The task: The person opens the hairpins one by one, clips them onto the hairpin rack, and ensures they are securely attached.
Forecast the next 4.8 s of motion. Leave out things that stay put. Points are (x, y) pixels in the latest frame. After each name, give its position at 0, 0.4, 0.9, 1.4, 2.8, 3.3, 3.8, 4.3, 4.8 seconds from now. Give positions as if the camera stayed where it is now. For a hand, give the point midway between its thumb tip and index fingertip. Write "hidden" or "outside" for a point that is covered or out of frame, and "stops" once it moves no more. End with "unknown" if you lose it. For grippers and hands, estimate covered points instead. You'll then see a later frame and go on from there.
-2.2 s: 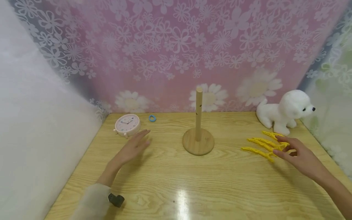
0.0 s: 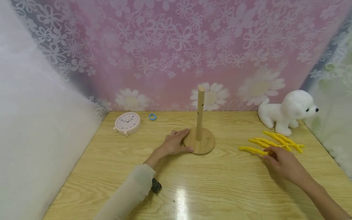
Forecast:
yellow hairpin: (256, 152) (252, 143) (241, 140) (230, 136) (205, 133) (203, 135) stops
right hand: (265, 153) (261, 144) (248, 141) (239, 138) (215, 134) (213, 137) stops

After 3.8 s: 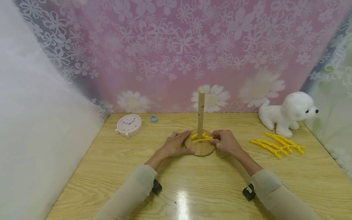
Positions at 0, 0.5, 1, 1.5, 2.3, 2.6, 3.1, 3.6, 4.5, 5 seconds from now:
right hand: (214, 140) (213, 139) (212, 140) (217, 139) (248, 136) (265, 138) (276, 146) (276, 152) (273, 150) (276, 145)

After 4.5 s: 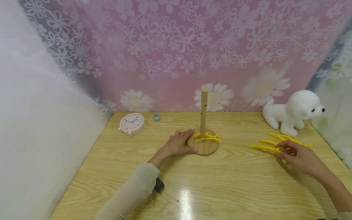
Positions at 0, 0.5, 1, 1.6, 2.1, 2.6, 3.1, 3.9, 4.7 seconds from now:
yellow hairpin: (267, 149) (270, 146) (262, 140) (239, 130) (221, 129) (210, 130) (207, 131) (205, 133) (205, 133)
right hand: (278, 150) (281, 145) (275, 140) (249, 131) (230, 130) (220, 130) (217, 130) (216, 132) (235, 130)

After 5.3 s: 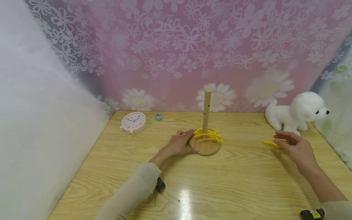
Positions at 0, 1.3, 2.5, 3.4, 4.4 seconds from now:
yellow hairpin: (274, 144) (273, 147) (267, 144) (250, 133) (221, 126)
right hand: (276, 137) (283, 149) (277, 145) (262, 135) (231, 127)

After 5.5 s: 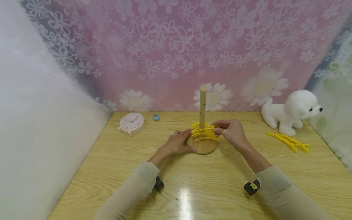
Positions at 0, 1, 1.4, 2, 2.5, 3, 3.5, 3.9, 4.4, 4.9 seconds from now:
yellow hairpin: (283, 140) (283, 140) (283, 140) (283, 140) (283, 140) (274, 143) (274, 144) (272, 142) (256, 130) (235, 128)
right hand: (216, 127) (221, 126) (238, 129) (273, 137) (293, 143) (281, 148) (284, 149) (281, 144) (267, 134) (246, 129)

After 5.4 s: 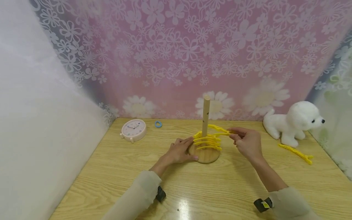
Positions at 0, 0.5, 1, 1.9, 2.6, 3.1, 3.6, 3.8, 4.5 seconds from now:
yellow hairpin: (222, 131) (212, 130) (208, 130) stops
right hand: (232, 132) (224, 130) (221, 130) (218, 131) (226, 130) (253, 135) (279, 145) (287, 146) (304, 152)

